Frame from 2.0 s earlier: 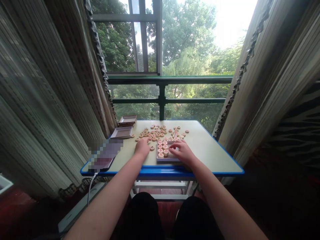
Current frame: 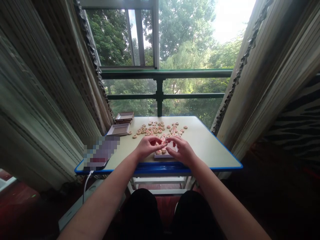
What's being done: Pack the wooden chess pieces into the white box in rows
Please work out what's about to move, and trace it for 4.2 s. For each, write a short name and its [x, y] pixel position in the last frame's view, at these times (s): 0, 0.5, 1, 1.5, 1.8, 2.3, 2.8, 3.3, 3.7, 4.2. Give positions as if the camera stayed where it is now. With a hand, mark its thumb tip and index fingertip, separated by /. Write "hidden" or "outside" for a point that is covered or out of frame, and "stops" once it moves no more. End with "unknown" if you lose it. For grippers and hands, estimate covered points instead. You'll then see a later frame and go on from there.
round wooden chess piece, red character: [165, 143] [164, 149] [164, 152] [164, 152] [164, 152] [167, 152] [166, 152] stops
left hand: [165, 146]/[162, 144] [160, 144]/[159, 143] [159, 142]/[157, 143] [157, 139]/[155, 143] stops
right hand: [167, 148]/[165, 141] [167, 152]/[167, 149] [166, 154]/[165, 150] [166, 152]/[165, 151] [167, 152]/[165, 151] [173, 148]/[172, 152] [168, 150]/[170, 155] [166, 150]/[167, 153] [166, 154]/[168, 158] [166, 154]/[165, 157]

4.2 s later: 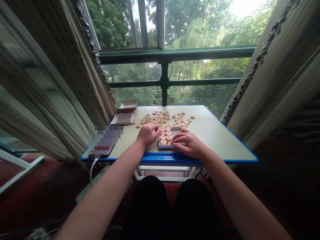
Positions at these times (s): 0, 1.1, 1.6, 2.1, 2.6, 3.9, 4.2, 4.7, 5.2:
left hand: [160, 128]/[158, 134] [162, 132]/[160, 137] [160, 130]/[158, 136] [159, 115]/[161, 113] [166, 120]/[165, 120] [159, 116]/[161, 118] [160, 117]/[161, 118] [159, 115]/[160, 113] [155, 114]/[157, 113]
right hand: [172, 144]/[170, 148] [175, 147]/[169, 146] [177, 138]/[172, 138] [173, 120]/[168, 120] [174, 121]/[171, 122] [173, 122]/[171, 124] [172, 122]/[171, 124] [173, 123]/[171, 125] [178, 122]/[173, 122]

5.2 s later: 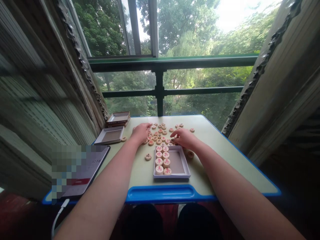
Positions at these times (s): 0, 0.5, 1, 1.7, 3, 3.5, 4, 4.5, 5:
round wooden chess piece, red character: hidden hidden [151, 136] [160, 133] [167, 169] [165, 170] stops
left hand: [148, 129]/[151, 127] [145, 133]/[148, 131] [152, 138]/[153, 138] [161, 136]/[159, 131] [150, 140]/[152, 139] [145, 138]/[147, 136] [146, 141]/[147, 141] [149, 145]/[149, 135] [149, 143]/[151, 141]
right hand: [176, 139]/[170, 138] [178, 136]/[172, 137] [175, 137]/[170, 137] [166, 138]/[162, 133] [168, 175]/[167, 167] [168, 172]/[166, 167] [170, 172]/[169, 169] [180, 178]/[170, 159] [178, 177]/[168, 161]

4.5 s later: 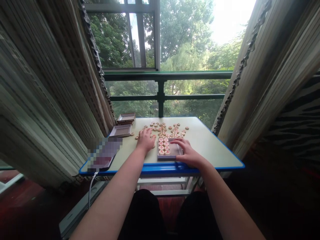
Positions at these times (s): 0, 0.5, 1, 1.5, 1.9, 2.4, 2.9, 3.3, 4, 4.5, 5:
round wooden chess piece, black character: hidden hidden hidden hidden hidden hidden hidden hidden hidden [151, 130] [159, 126]
round wooden chess piece, dark character: hidden hidden [184, 145] [184, 145] [184, 145] [184, 145] [184, 145] [183, 142] [181, 141] [179, 136] [177, 134]
left hand: [154, 137]/[153, 130] [154, 135]/[155, 135] [152, 131]/[152, 133] [154, 125]/[155, 128] [158, 123]/[160, 123] [153, 126]/[158, 125] [141, 132]/[143, 129] [141, 131]/[144, 129] [150, 131]/[150, 130] [152, 132]/[153, 131] [160, 129]/[160, 125]
right hand: [177, 157]/[169, 144] [175, 156]/[168, 146] [177, 132]/[172, 133] [176, 134]/[174, 134] [177, 134]/[174, 135] [176, 131]/[173, 129] [175, 137]/[170, 134] [182, 138]/[176, 133] [182, 140]/[177, 139] [180, 136]/[177, 138] [177, 134]/[176, 135]

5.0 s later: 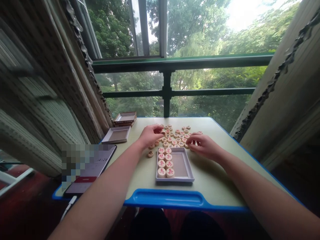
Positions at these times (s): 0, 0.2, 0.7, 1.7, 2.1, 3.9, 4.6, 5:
round wooden chess piece, black character: [163, 131] [176, 135] [179, 140] [186, 140] hidden hidden hidden hidden
left hand: [164, 136]/[165, 129] [176, 137]/[175, 132] [180, 139]/[179, 137] [149, 135]/[154, 131] [153, 135]/[154, 132] [152, 133]/[156, 131] [151, 135]/[157, 132] [142, 133]/[147, 129]
right hand: [189, 145]/[186, 146] [182, 146]/[179, 138] [180, 144]/[179, 139] [185, 142]/[185, 138] stops

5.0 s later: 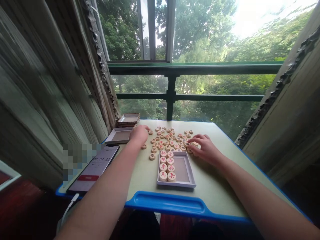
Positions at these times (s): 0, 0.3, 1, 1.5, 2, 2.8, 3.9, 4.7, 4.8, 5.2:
round wooden chess piece: hidden hidden hidden [157, 137] [162, 131] [175, 140] [181, 149] stops
left hand: [145, 135]/[149, 131] [141, 136]/[145, 133] [161, 137]/[158, 137] [157, 139]/[158, 137] [163, 133]/[162, 129] [178, 140]/[176, 144] [183, 147]/[179, 155] [183, 148]/[179, 155] [183, 147]/[178, 155] [183, 148]/[174, 155]
right hand: [189, 144]/[187, 143] [188, 144]/[186, 143] [188, 144]/[186, 143] [188, 144]/[187, 142] [189, 144]/[187, 140] [183, 158]/[181, 153] [184, 158]/[183, 156] [185, 160]/[181, 158] [185, 160]/[182, 158] [194, 143]/[191, 140]

